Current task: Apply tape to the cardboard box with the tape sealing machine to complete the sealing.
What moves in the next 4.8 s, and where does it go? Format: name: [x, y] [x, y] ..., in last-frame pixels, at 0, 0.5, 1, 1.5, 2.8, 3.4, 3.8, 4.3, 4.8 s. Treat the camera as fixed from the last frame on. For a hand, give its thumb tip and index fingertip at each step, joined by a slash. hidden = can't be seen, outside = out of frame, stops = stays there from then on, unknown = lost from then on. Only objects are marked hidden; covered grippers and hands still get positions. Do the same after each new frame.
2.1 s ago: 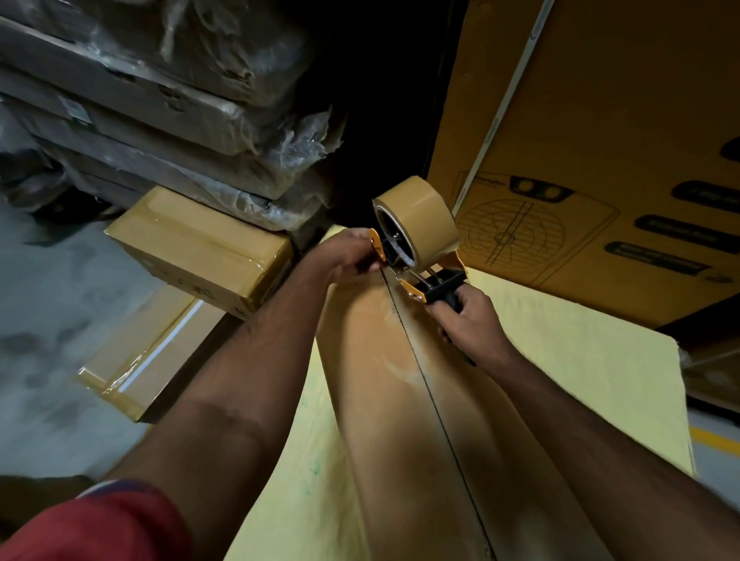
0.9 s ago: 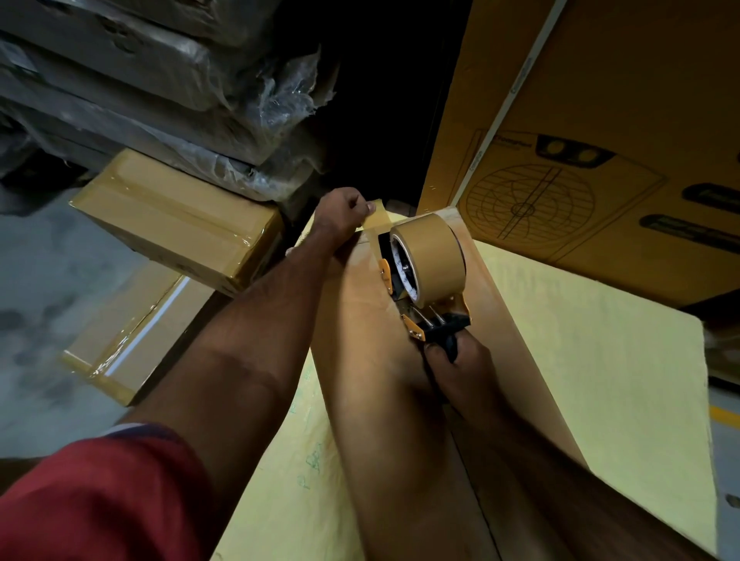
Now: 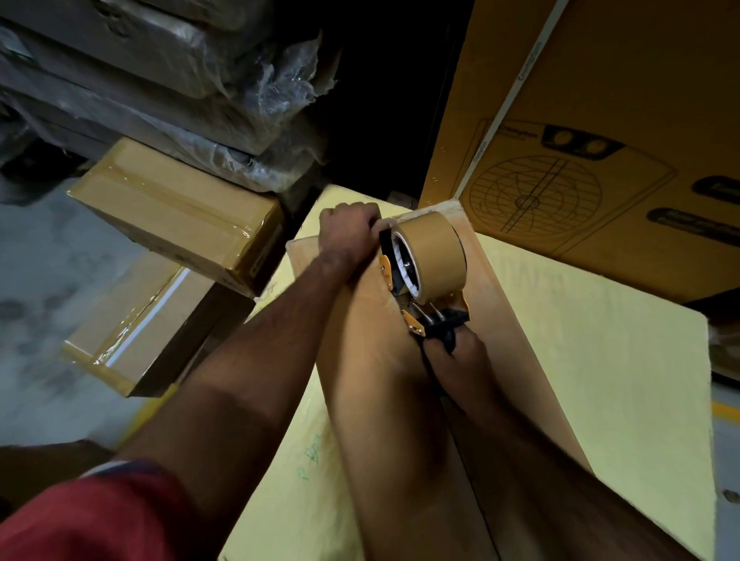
orange tape dispenser with brown tape roll: [425, 285] [420, 284] [446, 358] [449, 378] [481, 445] outside outside outside outside
left hand: [387, 218]/[376, 221] [368, 254]/[363, 215] [399, 267]/[363, 215] [398, 323]/[384, 262] [435, 356]/[410, 294] [447, 398]/[414, 349] [446, 491]/[441, 419] outside/[475, 522] outside
right hand: [426, 339]/[428, 340] [421, 340]/[422, 343] [447, 417]/[452, 426] [454, 447]/[454, 446] [478, 517]/[484, 526] outside outside outside outside

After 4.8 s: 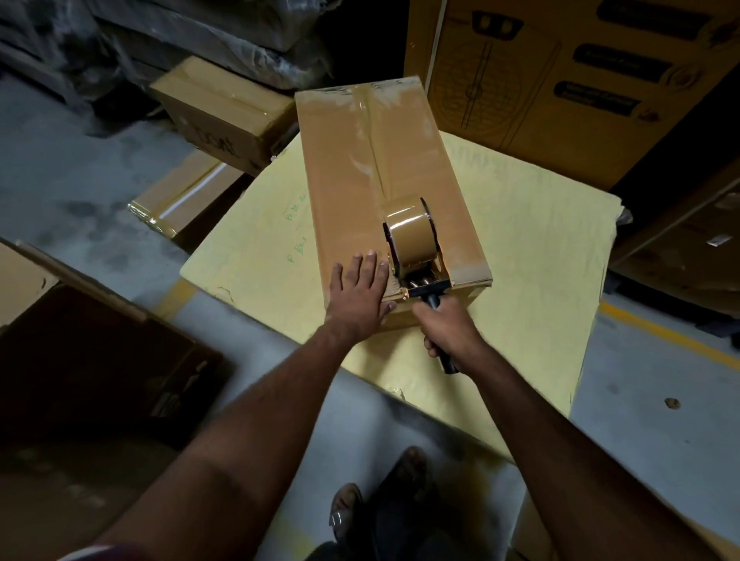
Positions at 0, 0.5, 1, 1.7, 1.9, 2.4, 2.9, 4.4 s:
long brown cardboard box: [387, 194] [387, 194] [387, 194] [387, 194] [387, 194] [387, 208] [388, 204] [389, 216]
orange tape dispenser with brown tape roll: [417, 257] [424, 283] [439, 344] [432, 341] [429, 341] [425, 341] [430, 343] [439, 359]
left hand: [393, 299]/[381, 259] [391, 297]/[381, 260] [391, 296]/[383, 259] [392, 297]/[383, 260] [391, 297]/[383, 260] [383, 300]/[386, 261] [383, 301]/[387, 260] [371, 299]/[384, 260]
right hand: [416, 308]/[422, 318] [421, 334]/[429, 348] [434, 397]/[444, 413] [421, 382]/[425, 379] [408, 381]/[416, 370] [400, 383]/[404, 388] [403, 390]/[406, 398] [409, 399]/[414, 403]

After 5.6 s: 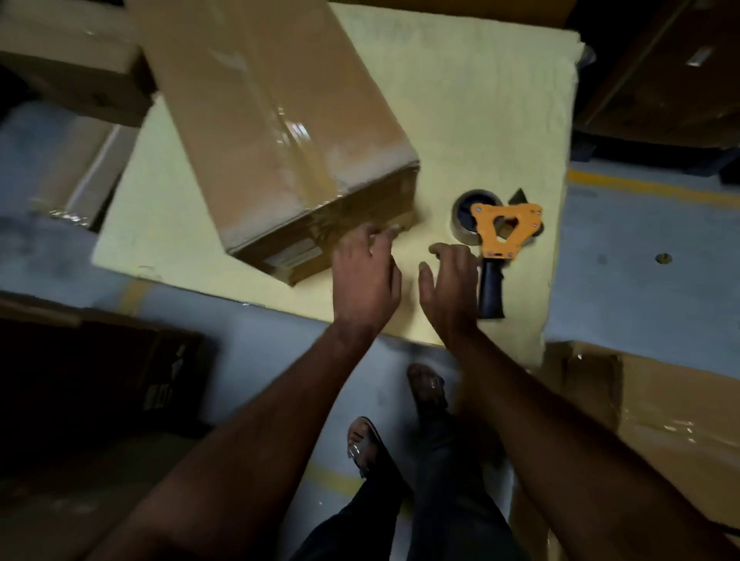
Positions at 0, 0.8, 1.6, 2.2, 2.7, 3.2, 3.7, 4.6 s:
long brown cardboard box: [283, 127] [295, 150] [277, 109] [268, 92] [269, 91] [275, 91] stops
left hand: [386, 263]/[386, 232] [328, 225]/[287, 196] [252, 181]/[228, 157] [251, 185]/[229, 163] [252, 186]/[234, 162] [254, 185]/[239, 166] [235, 126]/[224, 118] [208, 53]/[199, 36]
right hand: [424, 265]/[433, 251] [326, 222]/[347, 169] [301, 213]/[312, 180] [278, 220]/[296, 189] [289, 222]/[303, 188] [280, 189]/[286, 156] [250, 124]/[261, 96] [216, 55]/[238, 45]

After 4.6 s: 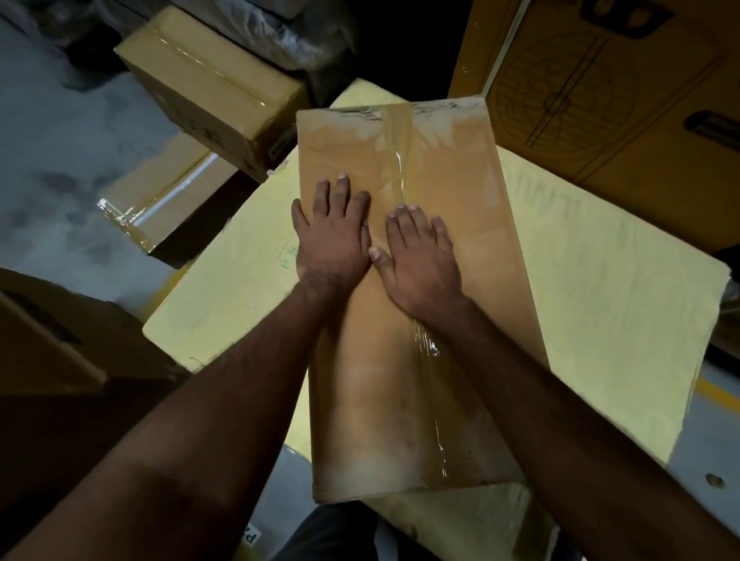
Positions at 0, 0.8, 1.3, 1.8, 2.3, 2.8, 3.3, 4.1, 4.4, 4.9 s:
long brown cardboard box: [414, 289] [414, 289] [414, 289] [414, 289] [414, 289] [414, 289] [414, 289] [417, 286] [359, 304] [359, 288]
left hand: [363, 224]/[359, 197] [364, 181]/[360, 155] [367, 181]/[363, 156] [366, 183]/[364, 158] [368, 181]/[365, 156] [397, 168]/[399, 136] [403, 132]/[394, 92] [374, 369]/[326, 321] [443, 451]/[380, 386] [434, 408]/[405, 341]
right hand: [378, 248]/[396, 220] [368, 122]/[386, 99] [385, 139]/[409, 105] [399, 143]/[419, 107] [400, 136]/[422, 105] [407, 174]/[416, 147] [411, 202]/[430, 165] [468, 327]/[509, 293] [453, 296]/[440, 263] [471, 417]/[456, 362]

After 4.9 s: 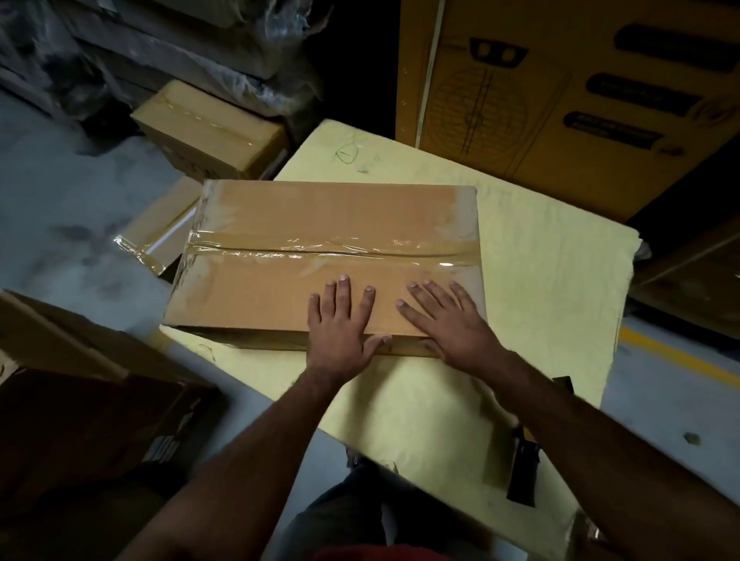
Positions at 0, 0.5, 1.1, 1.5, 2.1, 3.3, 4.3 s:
long brown cardboard box: [330, 260] [330, 242] stops
orange tape dispenser with brown tape roll: [538, 426] [538, 426] [576, 433] [573, 433] outside outside [497, 145]
left hand: [388, 331]/[364, 289] [403, 283]/[376, 248] [485, 478]/[471, 457] [477, 485]/[465, 463] [469, 280]/[510, 315] [450, 100]/[452, 115] [449, 116]/[442, 128]
right hand: [421, 342]/[404, 300] [426, 296]/[422, 246] [521, 458]/[542, 467] [513, 463]/[536, 452] [547, 354]/[563, 350] [487, 153]/[488, 164] [496, 245]/[497, 238]

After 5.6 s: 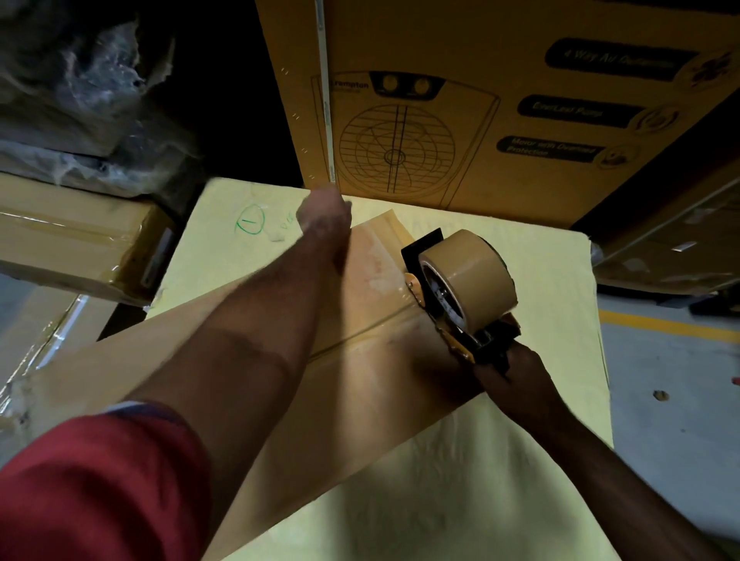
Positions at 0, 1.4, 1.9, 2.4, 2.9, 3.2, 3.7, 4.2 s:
long brown cardboard box: [277, 370] [277, 370] [277, 370] [277, 370] [274, 377] [279, 382] [290, 395] [301, 419]
orange tape dispenser with brown tape roll: [465, 301] [524, 394] [542, 454] [522, 446] [498, 426] [508, 423] [527, 437] [545, 476]
left hand: [348, 202]/[333, 205] [456, 358]/[413, 306] [463, 349]/[415, 308] [459, 349]/[415, 310] [448, 351]/[421, 315] [451, 353]/[423, 316] [461, 368]/[436, 328] [505, 548]/[486, 489]
right hand: [471, 361]/[486, 370] [543, 478]/[544, 476] [552, 526]/[573, 543] [531, 509]/[534, 506] [495, 485]/[498, 486] [502, 483]/[513, 497] [517, 504]/[525, 518] outside/[562, 538]

